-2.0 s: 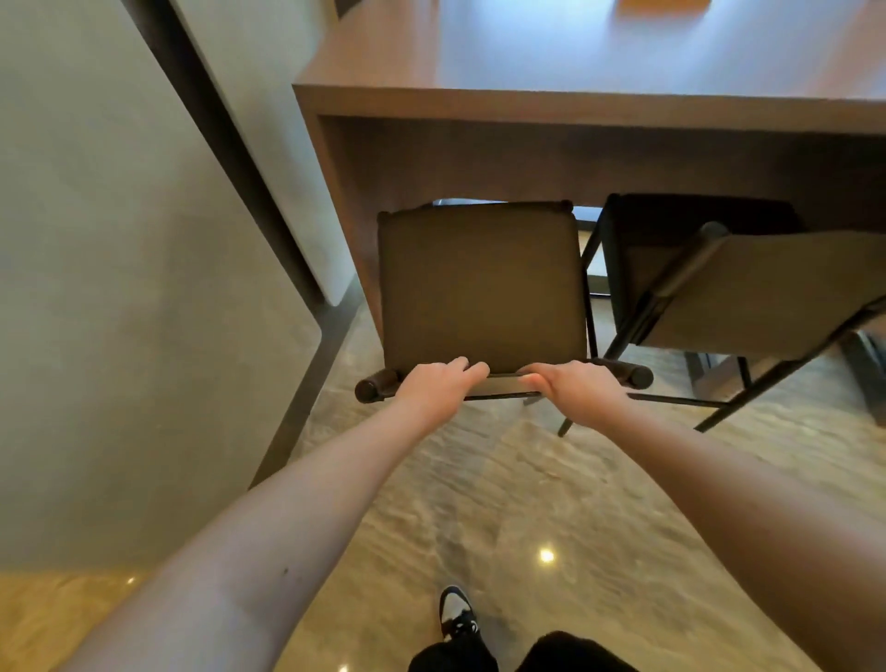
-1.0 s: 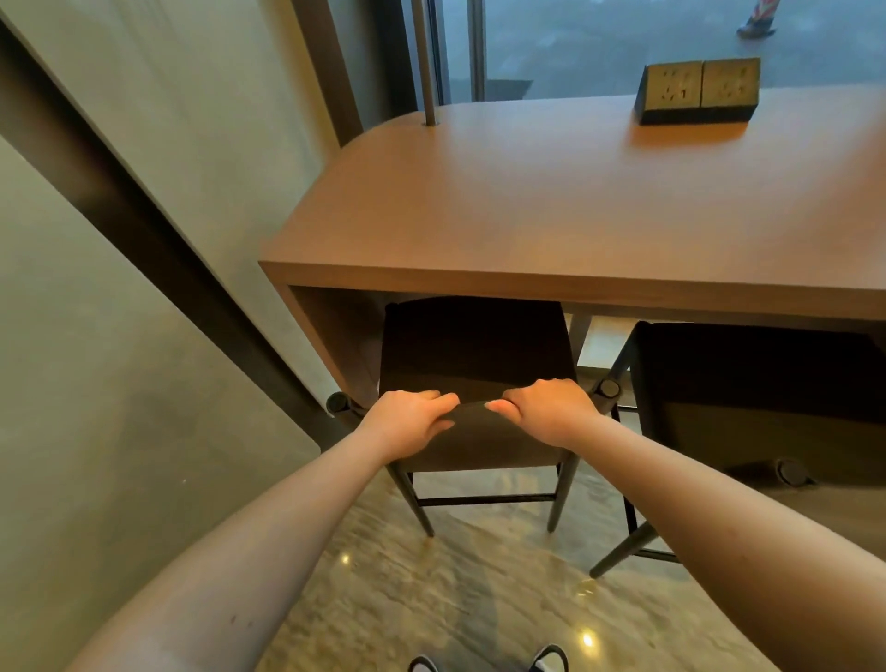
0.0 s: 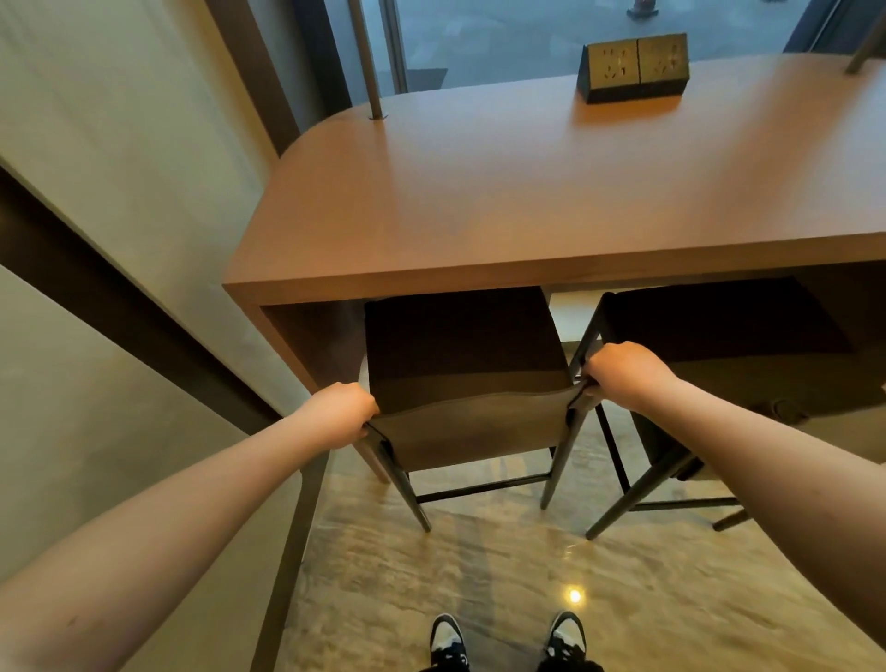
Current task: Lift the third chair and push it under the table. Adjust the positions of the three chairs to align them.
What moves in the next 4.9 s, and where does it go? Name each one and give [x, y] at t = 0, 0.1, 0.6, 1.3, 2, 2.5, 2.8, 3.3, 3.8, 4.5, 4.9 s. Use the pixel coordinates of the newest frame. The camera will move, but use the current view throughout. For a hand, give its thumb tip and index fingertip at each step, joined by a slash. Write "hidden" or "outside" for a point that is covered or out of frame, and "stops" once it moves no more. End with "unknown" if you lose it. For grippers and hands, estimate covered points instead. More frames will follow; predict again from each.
dark brown high chair: [468, 395] [467, 394] [453, 402] [453, 402] [448, 405] [458, 406] [458, 406] [458, 406] [456, 401] stops
dark brown high chair: [748, 388] [748, 388] [748, 388] [748, 388] [748, 388] [748, 388] [748, 388] [748, 388] [761, 393] [761, 387] [766, 385]
left hand: [364, 424]/[373, 417] [360, 419]/[366, 414] [328, 414]/[327, 409] [328, 420]/[330, 415] [331, 429]/[341, 415] [411, 440]/[412, 387] [587, 477]/[582, 406] [602, 435]/[593, 380] [576, 429]/[581, 400] stops
right hand: [588, 385]/[592, 383] [585, 383]/[589, 380] [554, 403]/[559, 401] [558, 410]/[564, 407] [560, 417]/[553, 393] [590, 457]/[586, 391] [754, 517]/[750, 447] [783, 437]/[786, 367] [744, 431]/[747, 403] [715, 402]/[711, 377] [707, 402]/[705, 379]

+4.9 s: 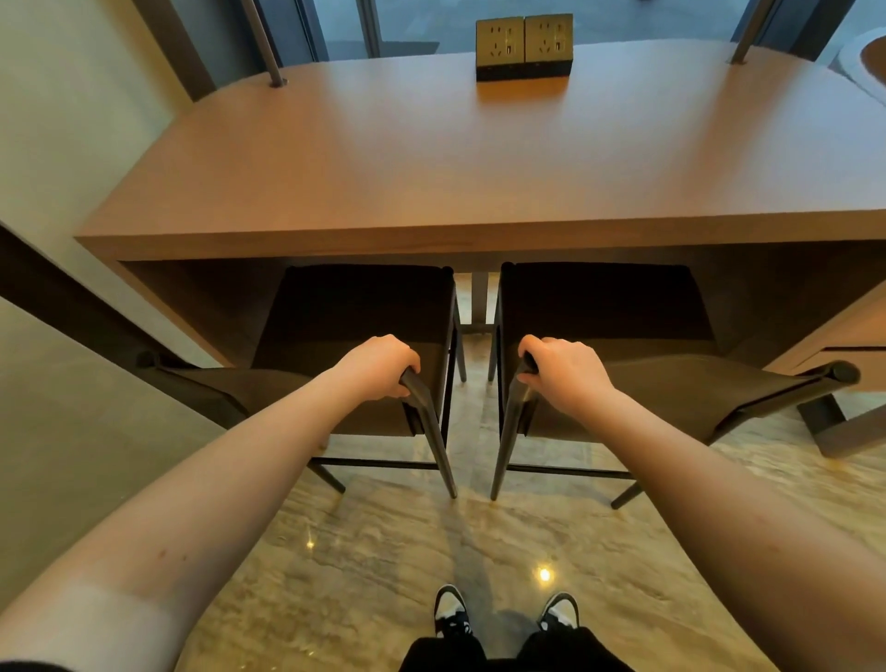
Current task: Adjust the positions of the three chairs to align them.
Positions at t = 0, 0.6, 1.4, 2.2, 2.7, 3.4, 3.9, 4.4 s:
dark brown high chair: [620, 363] [619, 363] [620, 360] [632, 369] [684, 370] [698, 368] [673, 363] [629, 361]
left hand: [407, 387]/[420, 368] [409, 384]/[421, 363] [417, 382]/[428, 369] [556, 405]/[571, 343] [562, 383]/[545, 373] [574, 385]/[553, 372] [464, 404]/[462, 338] [419, 386]/[424, 361]
right hand: [519, 369]/[522, 349] [517, 375]/[520, 353] [518, 374]/[519, 349] [624, 388]/[624, 334] [818, 397]/[794, 371] [824, 387]/[803, 358] [565, 392]/[560, 337] [533, 378]/[533, 354]

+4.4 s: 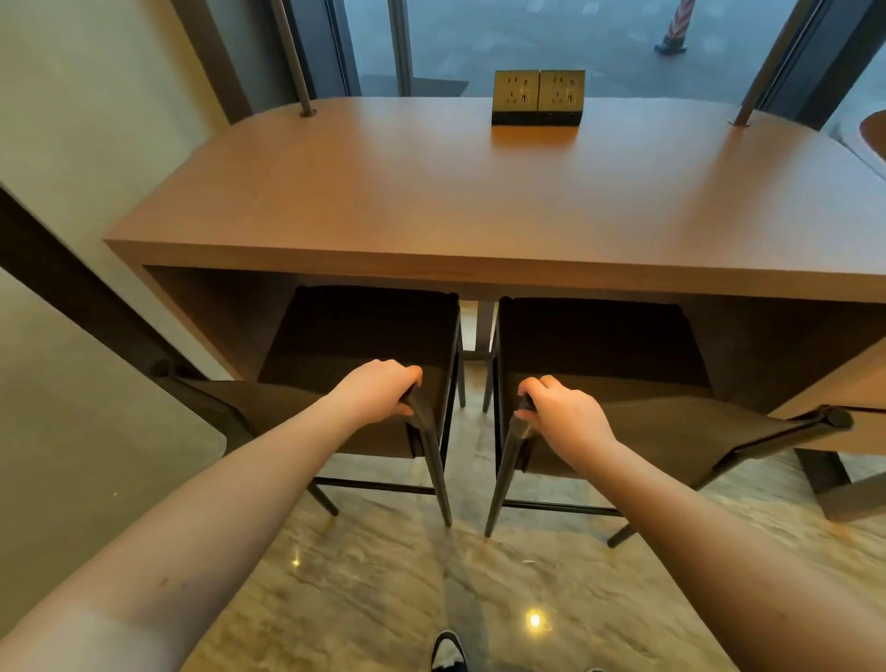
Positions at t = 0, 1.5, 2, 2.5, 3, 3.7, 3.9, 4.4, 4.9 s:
dark brown high chair: [616, 402] [613, 395] [615, 396] [618, 380] [618, 380] [618, 380] hidden hidden hidden
left hand: [408, 408]/[415, 384] [408, 404]/[416, 382] [408, 407]/[416, 384] [490, 391]/[483, 337] [795, 405]/[792, 315] unknown
right hand: [519, 410]/[521, 386] [517, 401]/[518, 386] [518, 401]/[518, 384] [514, 397]/[524, 351] outside unknown

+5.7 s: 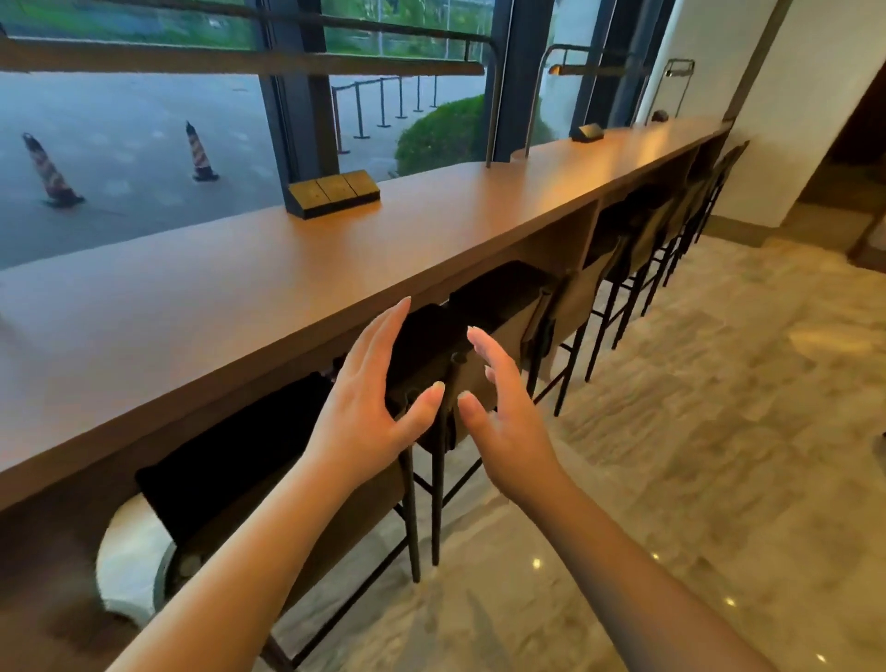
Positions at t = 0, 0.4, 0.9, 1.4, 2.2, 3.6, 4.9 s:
dark brown high chair: [284, 499] [284, 499] [284, 499] [300, 490] [299, 489] [316, 474] [327, 464]
dark brown high chair: [450, 367] [450, 367] [450, 367] [461, 362] [464, 359] [467, 356] [474, 350]
left hand: [444, 379]/[408, 295] [433, 332]/[398, 281] [460, 376]/[421, 349] [426, 414]/[407, 394] [408, 417]/[397, 409] [420, 414]/[408, 406] [418, 411]/[408, 397]
right hand: [454, 388]/[472, 324] [432, 315]/[439, 282] [453, 363]/[438, 341] [451, 375]/[437, 363] stops

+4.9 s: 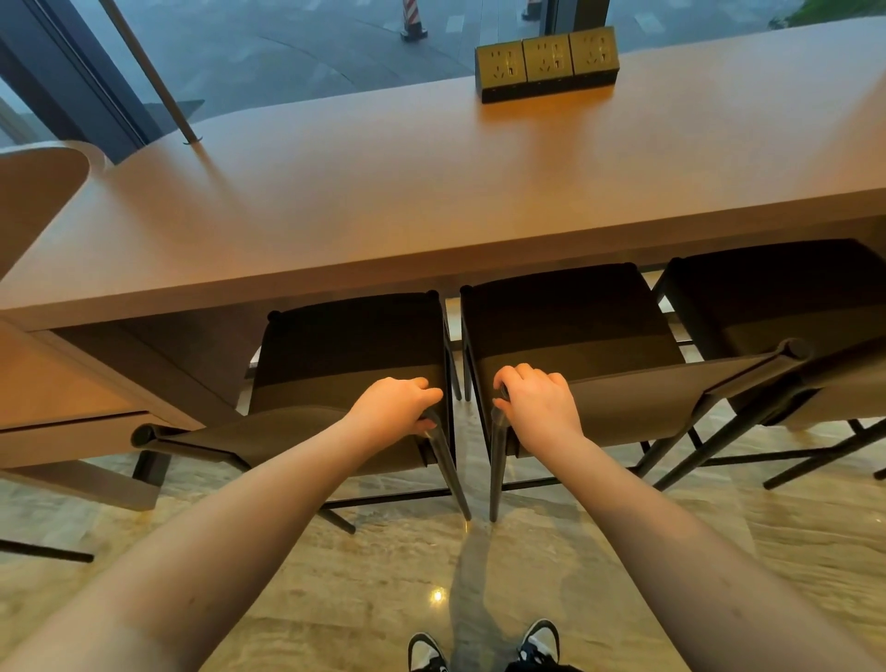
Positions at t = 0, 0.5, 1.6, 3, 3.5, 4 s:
dark brown high chair: [339, 405] [331, 411] [332, 408] [326, 417] stops
left hand: [434, 415]/[438, 391] [424, 422]/[429, 395] [424, 420]/[430, 393] [428, 414]/[428, 387] [447, 416]/[438, 378] [432, 410]/[391, 351]
right hand: [492, 395]/[495, 377] [491, 395]/[495, 380] [495, 392]/[498, 376] [496, 398]/[497, 375] [489, 397]/[493, 358] [510, 378]/[524, 334]

